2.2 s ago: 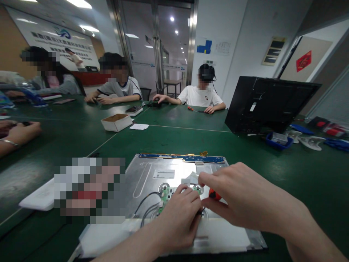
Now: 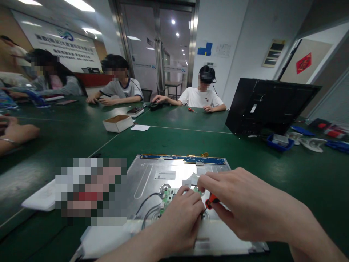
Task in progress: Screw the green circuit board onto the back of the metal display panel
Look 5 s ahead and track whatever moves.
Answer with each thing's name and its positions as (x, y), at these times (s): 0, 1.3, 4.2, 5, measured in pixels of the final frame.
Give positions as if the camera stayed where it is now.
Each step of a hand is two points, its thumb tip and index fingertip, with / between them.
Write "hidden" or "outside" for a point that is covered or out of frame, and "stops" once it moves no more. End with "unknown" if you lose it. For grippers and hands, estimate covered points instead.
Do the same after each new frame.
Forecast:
right hand: (216, 205)/(209, 203) (214, 205)/(205, 201) (213, 212)/(204, 208) (202, 202)/(203, 196)

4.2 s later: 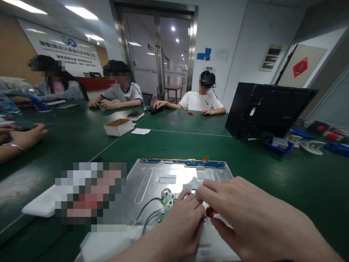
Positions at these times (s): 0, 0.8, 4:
orange-handled screwdriver: (210, 212) (209, 203) (212, 200)
left hand: (204, 226)/(214, 215) (204, 224)/(209, 218) (203, 225)/(207, 222)
right hand: (214, 217)/(205, 213) (203, 207)/(204, 201) (211, 205)/(206, 201)

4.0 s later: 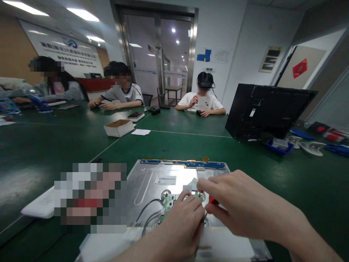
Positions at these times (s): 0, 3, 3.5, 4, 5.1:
right hand: (211, 206)/(206, 203) (202, 205)/(207, 200) (207, 210)/(206, 204) (206, 211)/(207, 202) (206, 206)/(209, 197)

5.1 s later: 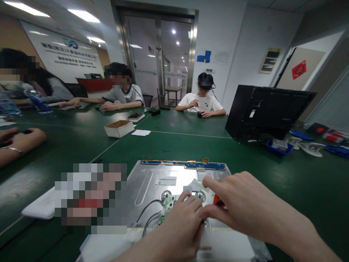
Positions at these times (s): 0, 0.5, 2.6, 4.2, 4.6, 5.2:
orange-handled screwdriver: (217, 201) (216, 205) (214, 208) (214, 208) (214, 207) (216, 203)
right hand: (207, 206)/(209, 197) (211, 207)/(210, 200) (213, 211)/(208, 204) (209, 217)/(206, 204) (213, 211)/(208, 206) (209, 207)/(208, 198)

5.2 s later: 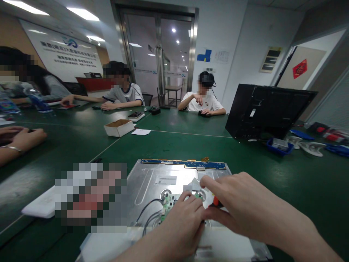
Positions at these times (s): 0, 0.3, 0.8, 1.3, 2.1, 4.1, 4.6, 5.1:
right hand: (209, 207)/(208, 198) (215, 207)/(210, 204) (212, 208)/(210, 202) (213, 207)/(209, 200) (214, 211)/(209, 205) (213, 209)/(209, 207) (213, 206)/(211, 203) (212, 211)/(208, 205)

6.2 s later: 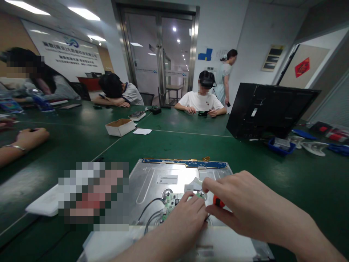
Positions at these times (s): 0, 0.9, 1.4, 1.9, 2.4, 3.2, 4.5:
orange-handled screwdriver: (218, 202) (226, 198) (234, 178) (228, 206) (216, 201) (255, 196) (292, 214)
metal display panel with green circuit board: (177, 207) (177, 207) (177, 207) (179, 206) (187, 203) (234, 200) (250, 194)
left hand: (208, 222)/(210, 218) (206, 227)/(209, 218) (211, 228)/(210, 200) (141, 230)/(148, 204) (146, 244)/(149, 207) (215, 248)/(204, 205) (241, 236)/(223, 198)
right hand: (212, 204)/(210, 200) (215, 201)/(219, 196) (223, 179)/(229, 180) (223, 201)/(219, 206) (211, 194)/(213, 193) (250, 192)/(245, 193) (279, 208)/(272, 199)

